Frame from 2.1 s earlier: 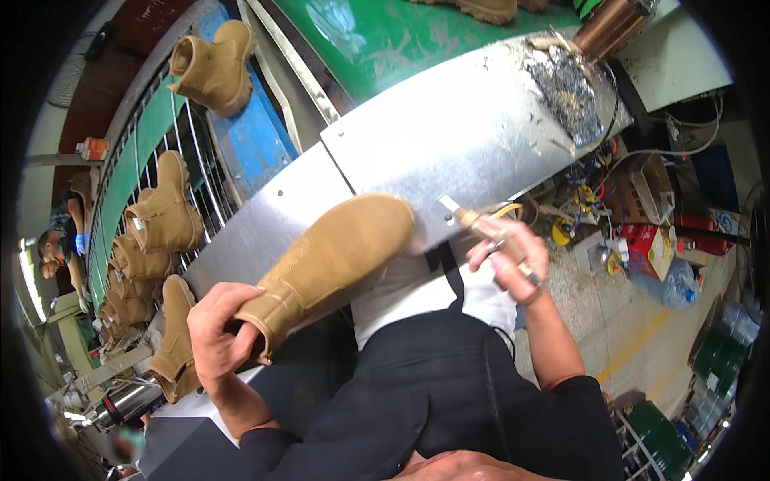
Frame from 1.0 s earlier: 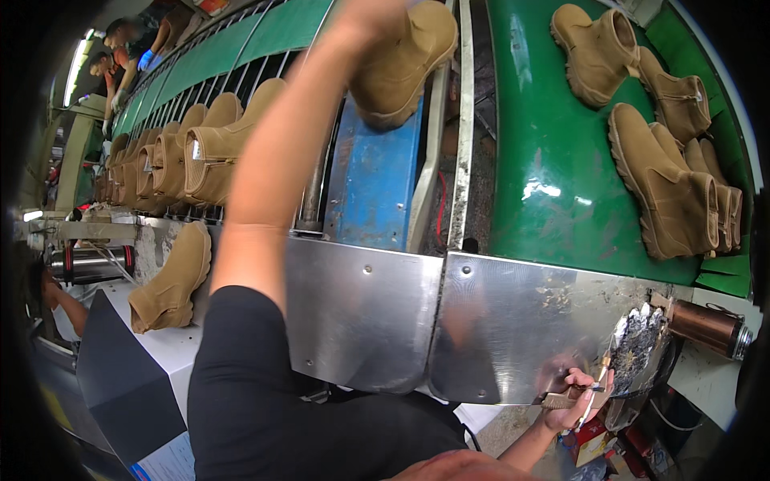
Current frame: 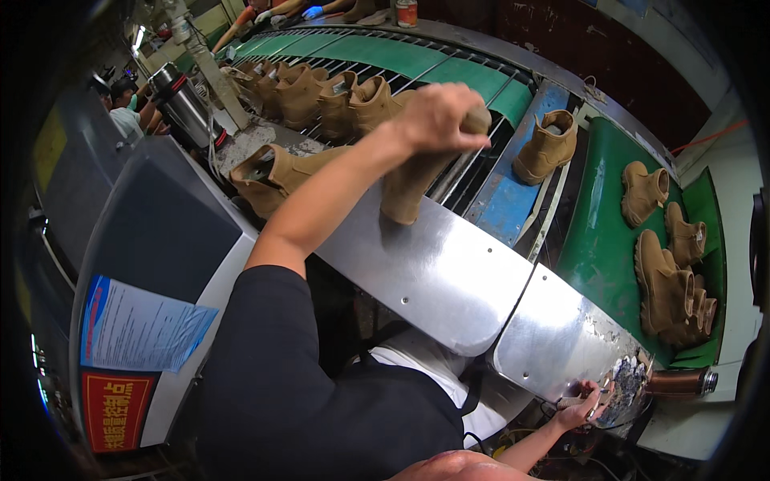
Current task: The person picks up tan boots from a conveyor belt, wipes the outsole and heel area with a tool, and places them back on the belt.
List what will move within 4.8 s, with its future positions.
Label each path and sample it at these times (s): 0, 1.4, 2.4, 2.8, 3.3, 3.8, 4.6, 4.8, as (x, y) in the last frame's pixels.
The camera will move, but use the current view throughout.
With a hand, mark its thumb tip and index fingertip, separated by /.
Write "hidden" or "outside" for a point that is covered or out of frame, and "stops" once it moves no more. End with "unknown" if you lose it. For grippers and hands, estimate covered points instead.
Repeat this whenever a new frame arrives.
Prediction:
tan boot: (421, 162) (569, 295) (438, 245) (433, 272) (486, 285) (489, 303) (475, 319) (511, 331)
metal nozzle tool with yellow hose: (586, 400) (547, 330) (502, 341) (500, 344) (498, 365) (515, 402) (504, 400) (543, 410)
left hand: (485, 139)/(477, 106) (549, 211)/(555, 183) (375, 199)/(382, 205) (371, 283)/(371, 297) (433, 323)/(440, 351) (473, 349)/(473, 386) (513, 366)/(518, 377) (392, 400)/(448, 400)
right hand: (598, 392)/(611, 382) (536, 329)/(550, 304) (497, 335)/(511, 317) (496, 337)/(512, 320) (492, 361)/(505, 342) (507, 400)/(510, 384) (495, 400)/(515, 384) (540, 412)/(553, 391)

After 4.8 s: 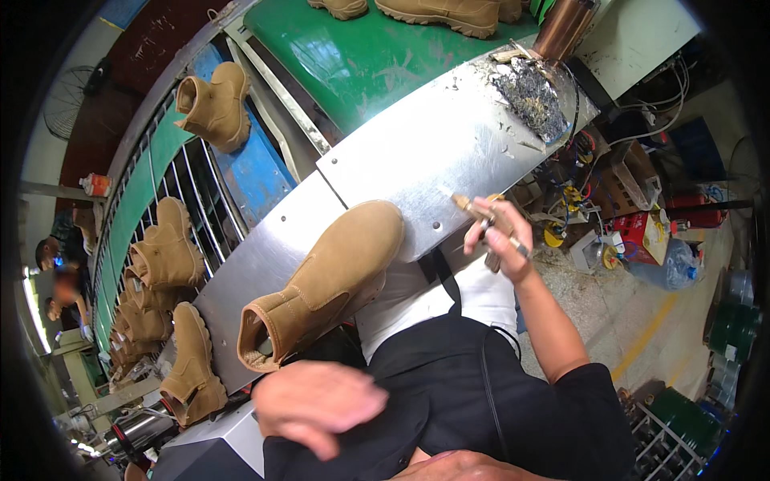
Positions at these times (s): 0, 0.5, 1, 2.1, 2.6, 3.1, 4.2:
tan boot: (325, 279) (342, 244) (418, 14) stops
tan boot: (166, 249) (166, 249) (166, 249) (165, 267) (263, 296) (256, 316) (276, 243)
metal nozzle tool with yellow hose: (491, 226) (508, 151) (505, 149) (506, 149) (514, 150) (530, 145) (362, 226)
left hand: (333, 444)/(352, 404) (252, 229)/(255, 216) (379, 32)/(370, 17) (189, 309)/(182, 314) (311, 305)/(288, 264) (202, 347)/(159, 290) (187, 217)/(186, 172)
right hand: (489, 234)/(474, 201) (499, 154)/(497, 128) (496, 153)/(496, 127) (501, 149)/(502, 125) (508, 149)/(509, 123) (523, 139)/(531, 117) (354, 243)/(338, 207)

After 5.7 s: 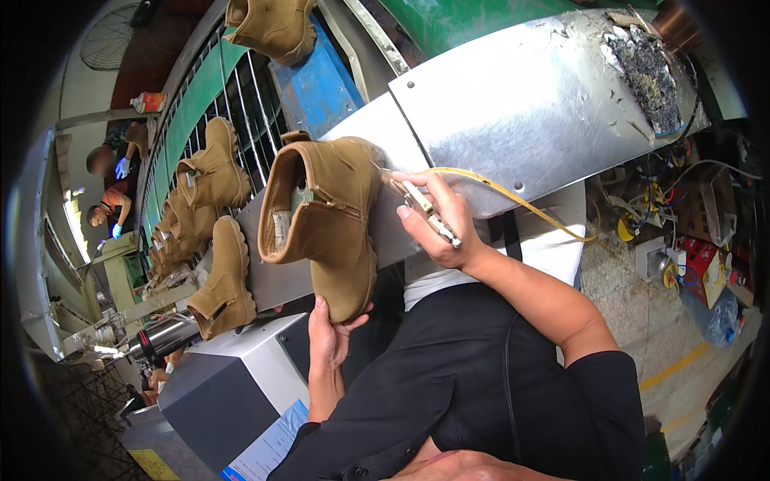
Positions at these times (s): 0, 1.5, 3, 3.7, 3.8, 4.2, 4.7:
tan boot: (327, 222) (338, 220) outside outside stops
tan boot: (214, 168) (214, 168) (214, 168) (236, 154) (237, 151) (217, 161) (312, 213)
metal nozzle tool with yellow hose: (421, 207) (488, 244) (629, 110) (637, 106) stops
left hand: (317, 295)/(343, 284) (408, 192)/(482, 190) outside (199, 148)/(200, 161) (209, 135)/(207, 146) (225, 200)/(219, 199) (380, 223)/(364, 172)
right hand: (406, 213)/(398, 179) (475, 252)/(475, 213) (624, 105)/(623, 80) (631, 96)/(630, 77) (633, 96)/(633, 76) (624, 98)/(627, 75) (627, 99)/(629, 76)

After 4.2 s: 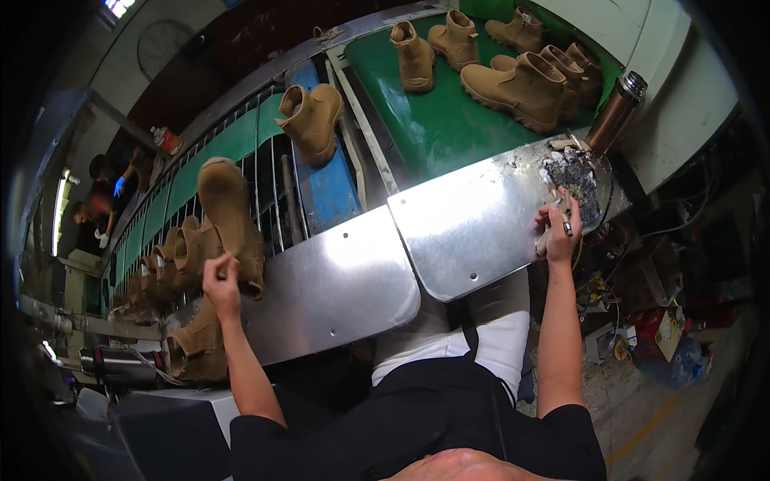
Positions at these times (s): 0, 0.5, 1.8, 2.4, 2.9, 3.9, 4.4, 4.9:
tan boot: (232, 222) (317, 288) (353, 264) (333, 253) (326, 270) (329, 282) (340, 277) (343, 290)
metal nozzle tool with yellow hose: (561, 213) (563, 214) (456, 271) (428, 277) (434, 296) (407, 307) (450, 325) (480, 309)
left hand: (234, 258)/(229, 255) (371, 300)/(368, 258) (332, 235)/(316, 169) (283, 201)/(288, 162) (236, 231)/(246, 212) (319, 351)/(344, 346) (360, 333)/(401, 337) (404, 307)/(447, 316)
right hand: (554, 207)/(558, 190) (556, 207)/(560, 190) (441, 288)/(432, 238) (417, 286)/(406, 257) (426, 302)/(415, 277) (396, 310)/(390, 284) (439, 332)/(427, 312) (465, 315)/(455, 298)

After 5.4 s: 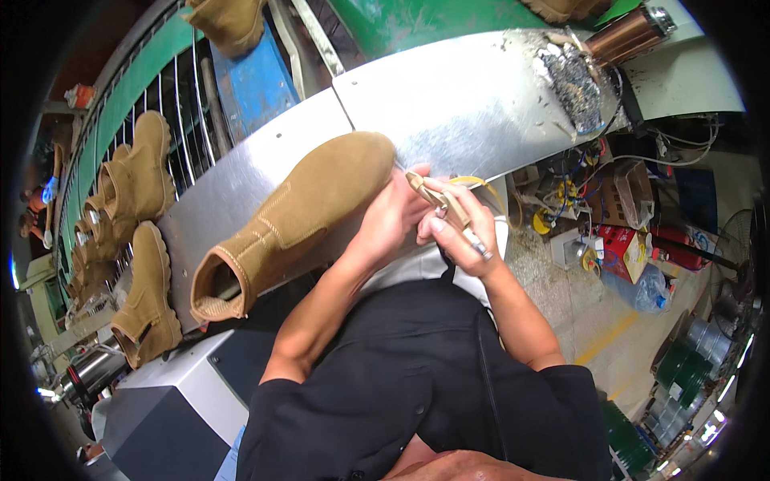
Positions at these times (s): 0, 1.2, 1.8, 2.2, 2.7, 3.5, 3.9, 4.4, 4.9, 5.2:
tan boot: (295, 222) outside stops
tan boot: (137, 172) (137, 172) (158, 160) (146, 131) (220, 216) (258, 209) (248, 211) (261, 164) (268, 159) (260, 182)
metal nozzle tool with yellow hose: (449, 212) (552, 118) (565, 132) (561, 127) (563, 130) (558, 155) (502, 177) (376, 111) (403, 195) (413, 192)
left hand: (393, 192)/(426, 178) outside (132, 140)/(128, 152) (148, 144)/(146, 158) (320, 187)/(295, 139) (244, 133)/(208, 63) (267, 137)/(225, 48) (210, 91)/(210, 33) (156, 105)/(178, 67) (149, 155)/(168, 133)
right hand: (439, 225)/(430, 187) (545, 115)/(546, 91) (563, 117)/(563, 93) (559, 111)/(550, 94) (558, 113)/(548, 100) (548, 136)/(549, 113) (493, 192)/(483, 131) (358, 136)/(327, 67) (390, 208)/(376, 171) (401, 199)/(384, 166)

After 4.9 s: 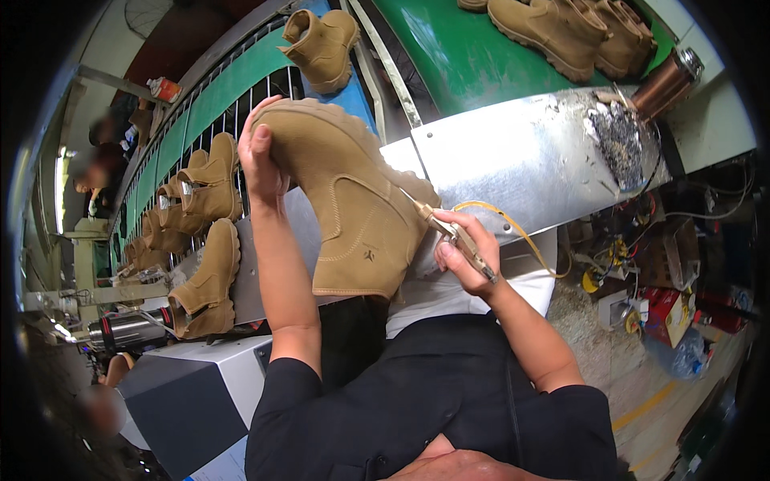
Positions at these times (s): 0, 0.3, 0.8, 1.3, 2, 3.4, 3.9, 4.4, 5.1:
tan boot: (349, 192) (339, 211) (317, 229) (340, 222) (352, 232) (413, 118) (512, 19) stops
tan boot: (211, 186) (211, 186) (211, 186) (211, 186) (211, 186) (211, 186) (211, 186) (232, 170) (332, 243)
metal nozzle tool with yellow hose: (457, 238) (466, 237) (428, 224) (427, 246) (505, 253) (575, 172) (588, 179) (595, 181) (580, 177)
left hand: (259, 130)/(275, 100) (241, 168)/(258, 153) (273, 284)/(290, 278) (333, 293)/(367, 289) (408, 254)/(460, 267) (351, 61)/(372, 64) (375, 37)/(365, 23) (215, 149)/(203, 166) (372, 259)/(363, 217)
right hand: (445, 248)/(436, 215) (455, 242)/(444, 211) (415, 222)/(410, 196) (413, 249)/(405, 224) (489, 256)/(475, 241) (566, 171)/(565, 152) (580, 172)/(581, 149) (591, 170)/(591, 147) (576, 174)/(577, 149)

